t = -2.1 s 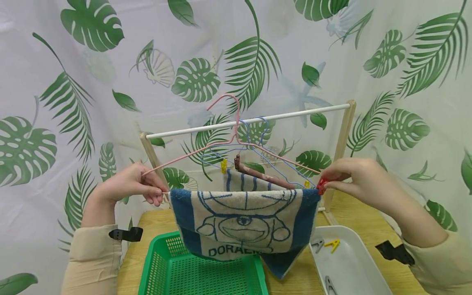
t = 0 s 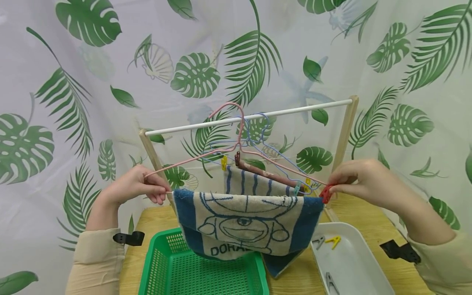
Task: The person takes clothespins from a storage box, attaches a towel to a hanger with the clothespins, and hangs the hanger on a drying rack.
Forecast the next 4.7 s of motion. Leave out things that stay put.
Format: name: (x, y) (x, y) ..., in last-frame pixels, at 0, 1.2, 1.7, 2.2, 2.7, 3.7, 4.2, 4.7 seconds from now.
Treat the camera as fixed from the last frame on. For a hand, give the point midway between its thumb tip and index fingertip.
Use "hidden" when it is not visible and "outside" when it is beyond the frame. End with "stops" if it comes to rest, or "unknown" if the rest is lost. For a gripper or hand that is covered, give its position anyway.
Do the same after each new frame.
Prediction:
pink wire hanger: (239, 148) (236, 146) (236, 147) (230, 152) (232, 151) (225, 141) (228, 141) (229, 141)
red clothespin: (326, 193) (322, 190) (324, 191) (321, 188) (324, 181) (311, 167) stops
left hand: (182, 188) (179, 189) (183, 193) (182, 207) (187, 204) (181, 200) (182, 199) (184, 198)
right hand: (329, 186) (323, 180) (324, 184) (321, 180) (324, 174) (344, 193) (348, 223) (346, 243)

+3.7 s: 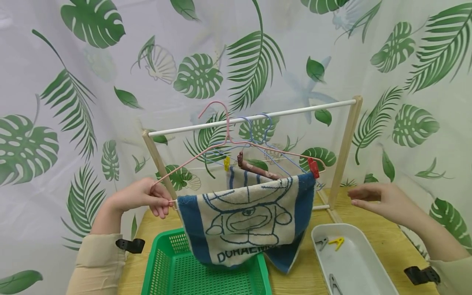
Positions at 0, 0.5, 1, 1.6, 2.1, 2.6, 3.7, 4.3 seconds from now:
pink wire hanger: (228, 142) (230, 142) (232, 141) (238, 147) (241, 148) (242, 149) (243, 149) (246, 151)
blue and white Doraemon towel: (247, 222) (249, 222) (249, 221) (253, 225) (255, 226) stops
red clothespin: (314, 168) (316, 170) (315, 168) (328, 181) (329, 184) (327, 183) (326, 182) (328, 185)
gray clothespin: (335, 284) (335, 284) (335, 284) (335, 284) (335, 284) (334, 281) (336, 283) (335, 273)
left hand: (184, 201) (185, 200) (187, 198) (190, 196) (191, 197) (193, 199) stops
right hand: (347, 194) (351, 224) (350, 245) (343, 267) (337, 274) (331, 273) (331, 273) (328, 264)

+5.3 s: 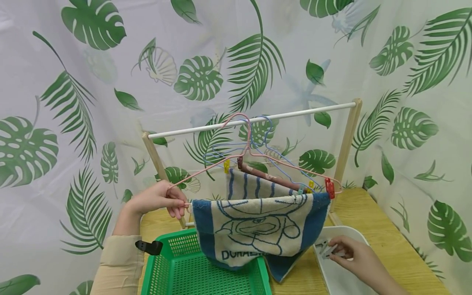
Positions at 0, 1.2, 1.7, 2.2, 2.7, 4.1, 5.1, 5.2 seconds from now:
pink wire hanger: (249, 153) (250, 155) (253, 157) (255, 159) (255, 158) (258, 159) stops
blue and white Doraemon towel: (260, 231) (258, 232) (259, 234) (261, 235) (260, 236) (255, 240) (248, 243) (248, 243)
red clothespin: (330, 188) (332, 190) (334, 192) (335, 197) (336, 195) (338, 199) (340, 204) (340, 204)
gray clothespin: (329, 252) (310, 218) (283, 205) (260, 197) (240, 198) (204, 199) (198, 202) (198, 202)
right hand: (327, 243) (310, 210) (286, 199) (266, 191) (248, 191) (215, 193) (208, 199) (208, 199)

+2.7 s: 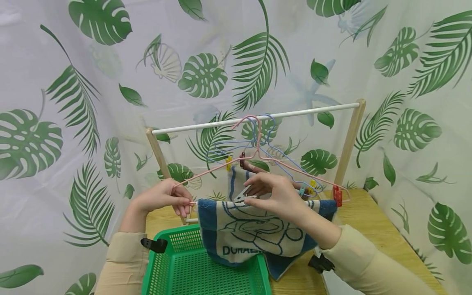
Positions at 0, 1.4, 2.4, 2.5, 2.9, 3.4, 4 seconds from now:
pink wire hanger: (258, 157) (261, 158) (264, 159) stops
blue and white Doraemon towel: (262, 234) (257, 238) (249, 240) stops
red clothespin: (338, 195) (340, 198) (342, 204) (342, 204) (347, 213) (345, 208) (344, 207)
gray clothespin: (243, 196) (207, 197) (201, 199) stops
right hand: (251, 189) (218, 190) (211, 196) (211, 196) (212, 199) (210, 193) (213, 191)

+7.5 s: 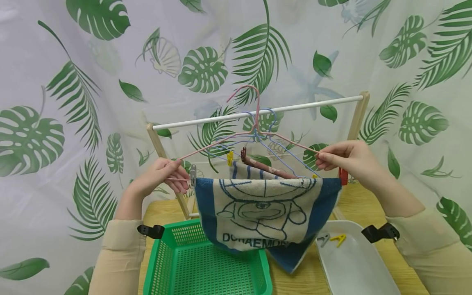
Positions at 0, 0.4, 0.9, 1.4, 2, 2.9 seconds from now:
pink wire hanger: (256, 132) (257, 105) (261, 81) (260, 101) (250, 120) hidden
blue and white Doraemon towel: (264, 216) (266, 201) (274, 180) (276, 188) (268, 198) hidden
red clothespin: (344, 176) (348, 155) (360, 136) (351, 152) hidden hidden
gray clothespin: (193, 174) (191, 152) (198, 130) (206, 142) (207, 154) hidden
left hand: (198, 169) (194, 145) (197, 124) (202, 132) (204, 143) unknown
right hand: (318, 157) (322, 135) (329, 112) (324, 127) (309, 143) unknown

